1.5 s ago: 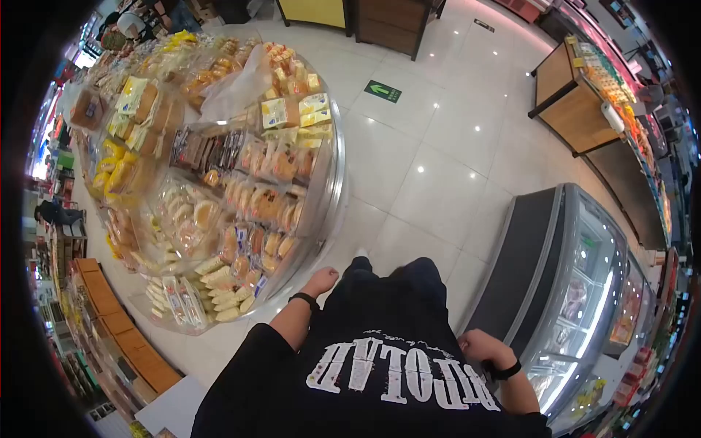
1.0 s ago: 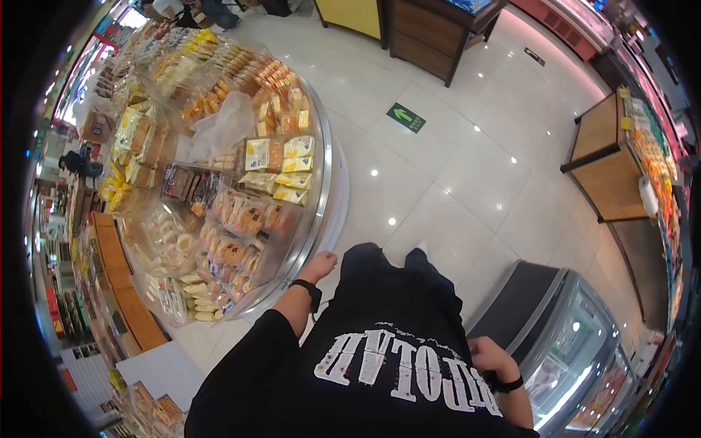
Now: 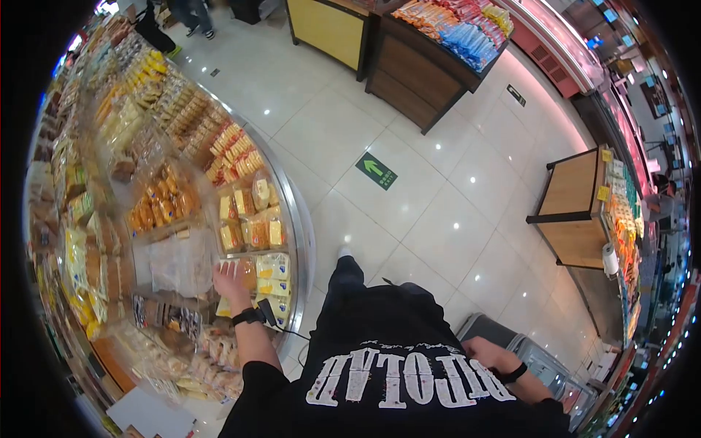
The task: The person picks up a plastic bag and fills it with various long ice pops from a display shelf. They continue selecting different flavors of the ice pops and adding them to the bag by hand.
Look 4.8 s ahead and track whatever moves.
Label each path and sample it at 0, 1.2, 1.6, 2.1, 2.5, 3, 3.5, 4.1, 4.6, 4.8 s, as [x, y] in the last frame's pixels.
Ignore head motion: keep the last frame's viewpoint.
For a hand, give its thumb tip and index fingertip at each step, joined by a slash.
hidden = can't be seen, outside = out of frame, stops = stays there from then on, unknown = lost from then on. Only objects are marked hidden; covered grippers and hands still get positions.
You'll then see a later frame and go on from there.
clear plastic bag: [181, 264] [547, 131] [562, 116] [562, 76] [563, 65] [548, 36] [533, 17] [528, 13] stops
yellow ice pop: hidden hidden hidden hidden hidden hidden hidden [499, 19] [511, 14] [510, 10]
left hand: [211, 265]/[216, 265] [541, 150]/[533, 154] [549, 120]/[541, 121] [551, 79]/[544, 80] [557, 71]/[552, 71] [547, 42]/[544, 46] [534, 24]/[533, 28] [533, 22]/[535, 27] stops
right hand: [461, 363]/[458, 358] [570, 171]/[567, 167] [566, 132]/[562, 130] [576, 95]/[568, 95] [572, 77]/[568, 78] [554, 46]/[553, 47] [538, 23]/[535, 23] [506, 12]/[504, 13] [511, 5]/[511, 7] [512, 3]/[510, 4]

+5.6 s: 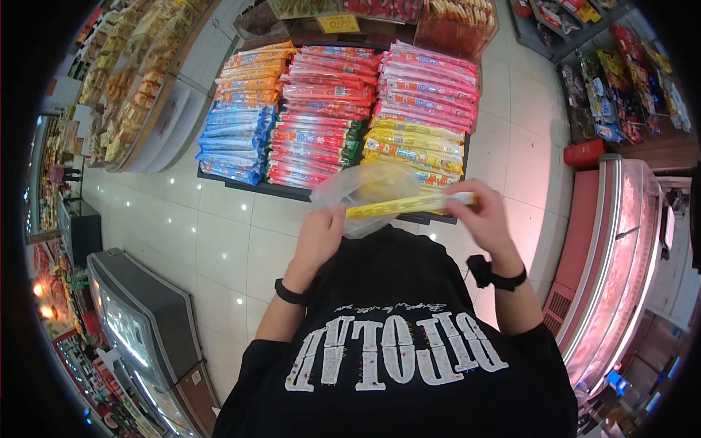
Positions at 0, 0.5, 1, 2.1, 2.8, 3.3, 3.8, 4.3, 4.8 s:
clear plastic bag: [367, 197] [377, 215] [344, 220] [350, 224] [341, 226] [280, 234] [206, 230] [189, 213] [193, 212]
yellow ice pop: [407, 205] [388, 214] [357, 225] [352, 224] [342, 224] [297, 238] [227, 231] [209, 217] hidden
yellow ice pop: hidden hidden [406, 170] [414, 211] [343, 218] [291, 231] [219, 225] [200, 210] hidden
red and green ice pop: hidden hidden hidden hidden hidden hidden [304, 162] [239, 175] [204, 216]
left hand: [342, 206]/[337, 223] [346, 219]/[345, 222] [308, 213]/[322, 219] [306, 196]/[311, 217] [306, 207]/[313, 220] [237, 223]/[248, 241] [179, 220]/[190, 234] [164, 201]/[172, 218] [168, 199]/[176, 213]
right hand: [450, 203]/[447, 194] [411, 226]/[408, 215] [445, 176]/[445, 173] [478, 225]/[482, 219] [380, 253]/[373, 235] [350, 191]/[352, 187] [336, 173]/[337, 168] [266, 185]/[273, 182] [215, 223]/[222, 211]

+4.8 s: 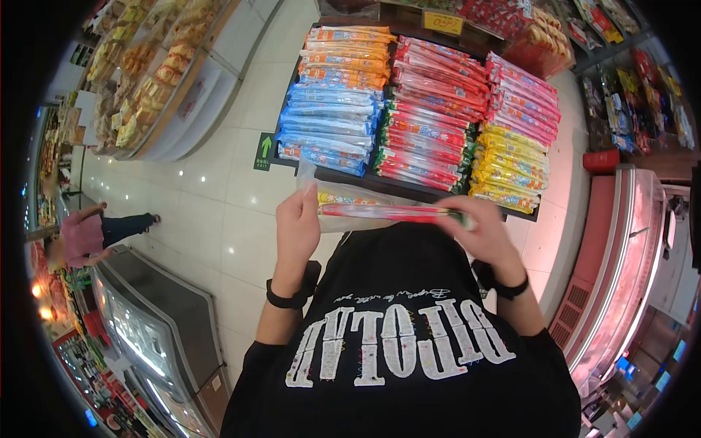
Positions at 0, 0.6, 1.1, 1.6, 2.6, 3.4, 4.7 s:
clear plastic bag: [356, 207] [339, 220] [341, 217] [339, 213] [366, 217] [422, 201] [451, 203]
red and green ice pop: [394, 212] [347, 217] [349, 214] [347, 211] [370, 221] [415, 211] hidden
red and green ice pop: hidden [422, 159] [422, 159] [432, 160] [375, 216] [419, 200] [447, 196]
pink ice pop: hidden hidden hidden hidden hidden [528, 128] [511, 204]
left hand: [311, 186]/[316, 208] [295, 204]/[306, 221] [299, 201]/[310, 221] [300, 196]/[306, 218] [332, 197]/[332, 220] [375, 192]/[387, 214] [418, 197]/[423, 211]
right hand: [439, 222]/[442, 208] [449, 182]/[451, 171] [451, 174]/[454, 168] [468, 175]/[471, 171] [417, 230]/[408, 214] [529, 146]/[530, 141] [540, 207]/[535, 198]

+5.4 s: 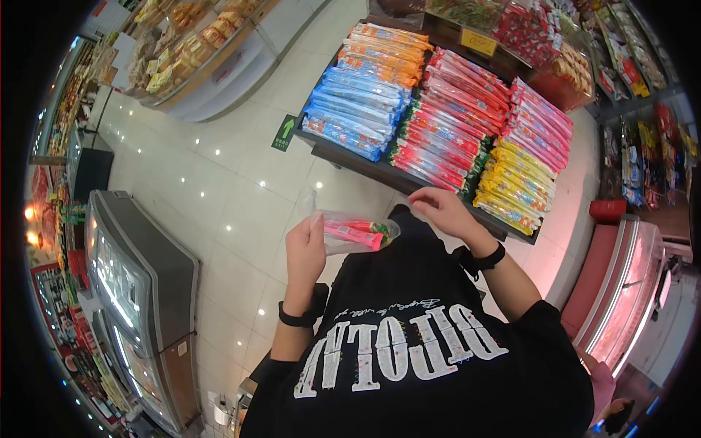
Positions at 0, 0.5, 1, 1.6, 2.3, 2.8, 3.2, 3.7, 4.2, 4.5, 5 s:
clear plastic bag: [353, 231] [293, 216] [249, 176] [228, 171] [246, 156] [260, 130] [259, 138] [238, 164] [243, 185] [273, 175] [327, 153]
pink ice pop: [353, 234] [297, 210] [249, 169] [227, 161] [249, 156] [274, 127] [270, 133] [238, 162] [243, 189] [275, 178] [342, 154]
blue ice pop: hidden [341, 132] [331, 123] [260, 173] [270, 164] [287, 145] [284, 146] [238, 157] hidden hidden hidden
orange ice pop: hidden hidden hidden hidden [381, 75] [381, 75] [374, 70] [321, 164] [268, 187] [293, 183] [332, 175]
left hand: [318, 216]/[327, 225] [253, 213]/[267, 226] [217, 174]/[225, 192] [206, 156]/[213, 169] [225, 139]/[230, 154] [226, 130]/[230, 148] [224, 133]/[231, 149] [211, 150]/[223, 165] [218, 164]/[228, 182] [246, 151]/[256, 169] [287, 138]/[295, 157]
right hand: [416, 206]/[412, 200] [373, 145]/[376, 133] [367, 125]/[370, 127] [293, 178]/[295, 177] [359, 121]/[366, 120] [406, 71]/[412, 63] [389, 68]/[398, 68] [349, 149]/[349, 147] [274, 201]/[275, 187] [310, 194]/[309, 184] [490, 119]/[493, 109]

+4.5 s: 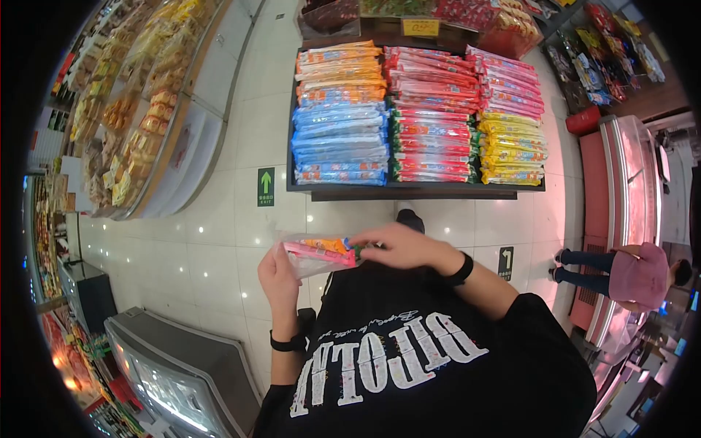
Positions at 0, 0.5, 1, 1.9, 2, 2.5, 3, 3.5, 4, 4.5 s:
clear plastic bag: [318, 253] [356, 206] [374, 214] [380, 313] [386, 322] [424, 312] [536, 259] [569, 232] [583, 210] [601, 187]
pink ice pop: [322, 255] [370, 203] [388, 211] hidden hidden hidden hidden hidden hidden hidden
blue ice pop: hidden hidden hidden hidden hidden hidden [530, 256] [564, 234] [577, 214] [598, 188]
orange ice pop: [323, 244] [354, 218] [369, 226] [364, 284] [370, 295] [412, 281] [493, 249] [529, 234] [546, 219] [567, 195]
red ice pop: hidden [437, 88] [434, 84] [385, 321] [384, 321] [426, 309] [526, 284] [563, 251] [578, 228] [596, 192]
left hand: [277, 243]/[296, 254] [313, 209]/[330, 226] [332, 224]/[351, 238] [342, 318]/[355, 319] [347, 327]/[360, 330] [393, 320]/[404, 329] [511, 262]/[504, 280] [558, 228]/[548, 244] [582, 207]/[571, 219] [598, 174]/[588, 183]
right hand: [365, 255]/[356, 244] [470, 100]/[468, 89] [462, 93]/[462, 86] [419, 315]/[407, 295] [429, 299]/[421, 279] [463, 287]/[463, 289] [562, 243]/[558, 250] [584, 228]/[582, 236] [595, 208]/[593, 217] [612, 189]/[611, 195]

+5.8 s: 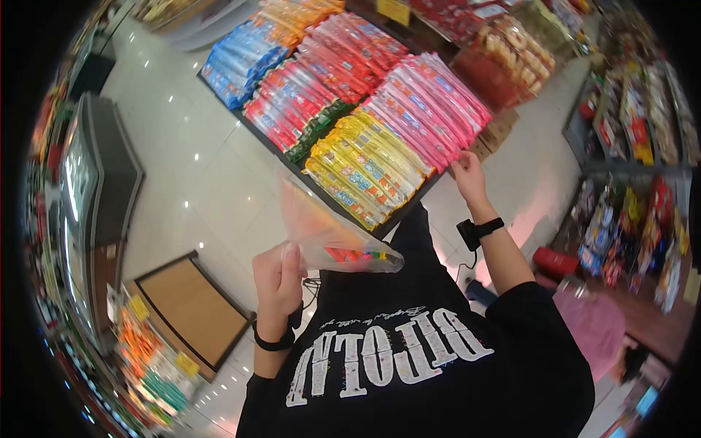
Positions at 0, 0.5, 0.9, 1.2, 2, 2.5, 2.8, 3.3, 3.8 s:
clear plastic bag: [332, 233] [400, 183] [416, 164] [426, 164] [436, 185] [433, 184] [433, 185] [431, 199] [412, 257]
orange ice pop: [348, 254] [404, 177] [413, 156] hidden hidden hidden hidden hidden hidden
red ice pop: [338, 255] [384, 187] hidden hidden hidden hidden hidden hidden hidden
pink ice pop: [425, 118] [444, 106] [492, 123] [453, 152] [435, 183] [430, 185] [429, 186] hidden hidden
pink ice pop: hidden hidden hidden hidden [431, 118] [499, 115] [484, 149] [432, 198] [406, 263]
left hand: [290, 244]/[300, 269] [346, 191]/[359, 206] [389, 160]/[389, 180] [405, 160]/[406, 181] [395, 189]/[405, 213] [392, 186]/[400, 205] [392, 186]/[399, 204] [401, 213]/[409, 229] [371, 291]/[386, 292]
right hand: [454, 162]/[460, 154] [464, 136]/[465, 127] [531, 124]/[527, 124] [477, 156]/[465, 147] [451, 155]/[454, 149] [529, 114]/[528, 110] [546, 124]/[538, 118] [473, 195]/[457, 187] [423, 176]/[422, 168]

